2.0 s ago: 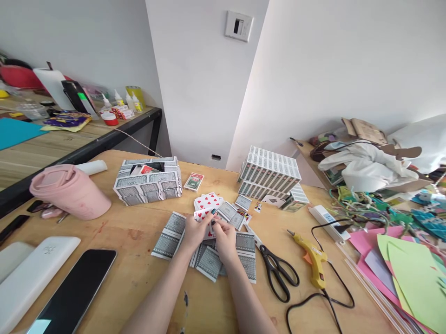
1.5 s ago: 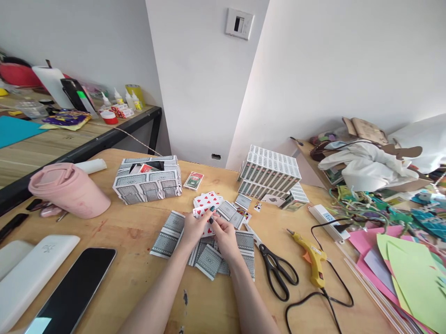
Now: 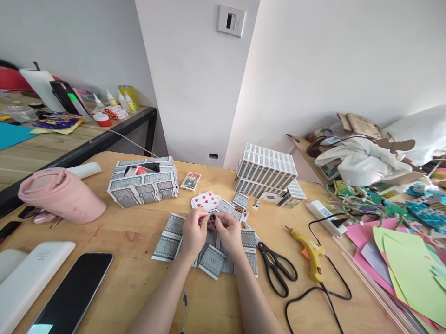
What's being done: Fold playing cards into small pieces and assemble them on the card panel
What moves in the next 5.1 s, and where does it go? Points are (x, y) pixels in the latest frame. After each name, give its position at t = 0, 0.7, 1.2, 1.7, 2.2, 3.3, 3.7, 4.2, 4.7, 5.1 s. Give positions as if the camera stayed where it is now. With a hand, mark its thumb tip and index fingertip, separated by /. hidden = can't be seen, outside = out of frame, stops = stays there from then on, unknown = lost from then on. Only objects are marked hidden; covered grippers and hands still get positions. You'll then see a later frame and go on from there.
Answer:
red hearts playing card: (212, 221) (214, 220) (212, 221) (218, 213) (215, 216) (214, 223) (214, 225) (214, 226) (213, 227) (213, 230)
left hand: (207, 216)/(208, 217) (209, 216)/(212, 211) (203, 216)/(209, 209) (207, 215)/(204, 201) (206, 215)/(208, 204) (210, 215)/(210, 209) (209, 216)/(210, 212) (208, 217)/(209, 214) (206, 217)/(211, 217) (207, 220)/(213, 219)
right hand: (215, 219)/(211, 216) (222, 219)/(216, 216) (222, 222)/(215, 215) (227, 211)/(227, 213) (223, 215)/(223, 205) (222, 217)/(219, 209) (223, 218)/(219, 213) (223, 218)/(219, 214) (223, 218)/(217, 215) (217, 215)/(218, 223)

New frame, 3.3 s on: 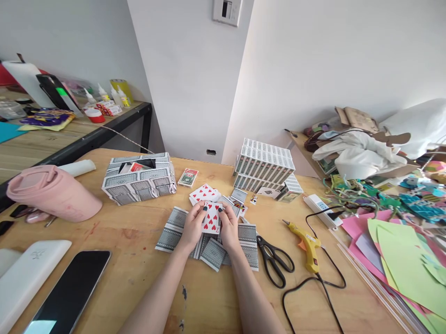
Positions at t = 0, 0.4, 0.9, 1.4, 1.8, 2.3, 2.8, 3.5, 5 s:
left hand: (207, 211)/(208, 205) (207, 212)/(208, 208) (205, 213)/(206, 210) (204, 213)/(208, 212) (204, 216)/(210, 214) (207, 209)/(205, 205) (207, 209)/(206, 208) stops
right hand: (220, 213)/(217, 205) (221, 214)/(217, 209) (220, 214)/(216, 210) (221, 213)/(214, 211) (215, 211)/(216, 218) (209, 214)/(209, 217) (209, 213)/(204, 218) (210, 221)/(206, 223) (215, 210)/(216, 214)

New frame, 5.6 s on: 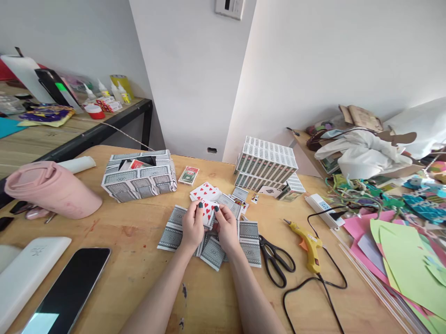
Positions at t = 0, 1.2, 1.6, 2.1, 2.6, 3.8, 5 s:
left hand: (201, 207)/(204, 204) (200, 211)/(205, 209) (200, 209)/(203, 210) (204, 209)/(202, 207) (205, 207)/(203, 202) (210, 209)/(211, 210) (204, 207)/(204, 211)
right hand: (217, 209)/(213, 208) (214, 215)/(210, 209) (212, 217)/(208, 210) (213, 213)/(207, 219) (212, 213)/(205, 216) (211, 213)/(206, 216) (208, 222)/(201, 215)

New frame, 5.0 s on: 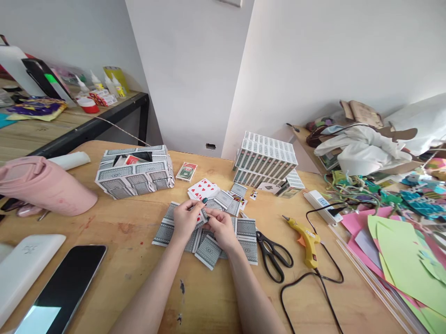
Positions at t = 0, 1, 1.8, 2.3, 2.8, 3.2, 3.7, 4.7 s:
red hearts playing card: (202, 215) (202, 214) (209, 207) (208, 213) (207, 211) (213, 211) stops
left hand: (202, 204)/(202, 208) (202, 202)/(202, 203) (204, 203)/(204, 201) (203, 203)/(204, 202) (204, 203)/(204, 200) (207, 207)/(209, 199) (201, 207)/(208, 198) (202, 213)/(212, 203)
right hand: (206, 219)/(199, 212) (207, 215)/(204, 212) (208, 212)/(207, 203) (211, 208)/(208, 209) (213, 209)/(210, 206) (219, 205)/(218, 206) (220, 205)/(218, 205) (222, 209)/(217, 208)

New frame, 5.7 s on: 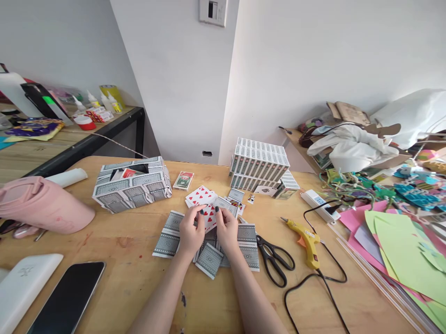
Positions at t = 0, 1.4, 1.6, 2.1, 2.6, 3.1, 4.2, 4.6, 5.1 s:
left hand: (201, 214)/(205, 207) (203, 217)/(207, 207) (199, 215)/(203, 205) (202, 213)/(200, 202) (200, 214)/(205, 208) (202, 217)/(209, 210) (208, 218)/(213, 208) (210, 217)/(214, 210) (204, 215)/(205, 206)
right hand: (218, 211)/(213, 215) (213, 215)/(212, 214) (213, 216)/(211, 216) (213, 212)/(213, 212) (216, 211)/(214, 209) (214, 212)/(215, 211) (223, 210)/(222, 212) (224, 207)/(222, 208) (219, 210)/(216, 209)

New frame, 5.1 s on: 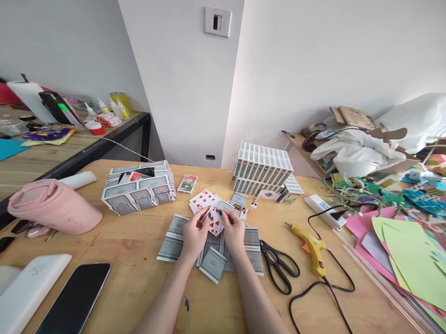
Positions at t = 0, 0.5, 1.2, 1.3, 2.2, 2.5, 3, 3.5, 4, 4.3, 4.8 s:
red hearts playing card: (215, 221) (211, 223) (210, 219) (210, 221) (210, 222) (213, 221) (209, 225) (207, 226) (210, 215) (211, 216) (210, 220)
left hand: (208, 218)/(209, 210) (204, 219)/(210, 212) (206, 217)/(205, 211) (206, 217)/(206, 214) (206, 218)/(206, 212) (206, 218)/(208, 212) (201, 221)/(205, 222) (207, 217)/(206, 223) (202, 214)/(207, 211) (205, 214)/(206, 212) (205, 215)/(204, 225)
right hand: (223, 213)/(220, 212) (216, 217)/(216, 220) (221, 216)/(220, 209) (220, 217)/(219, 211) (215, 218)/(215, 211) (219, 216)/(218, 212) (216, 216)/(211, 216) (213, 219)/(213, 220) (219, 212)/(219, 214) (218, 215)/(219, 207) (215, 216)/(218, 221)

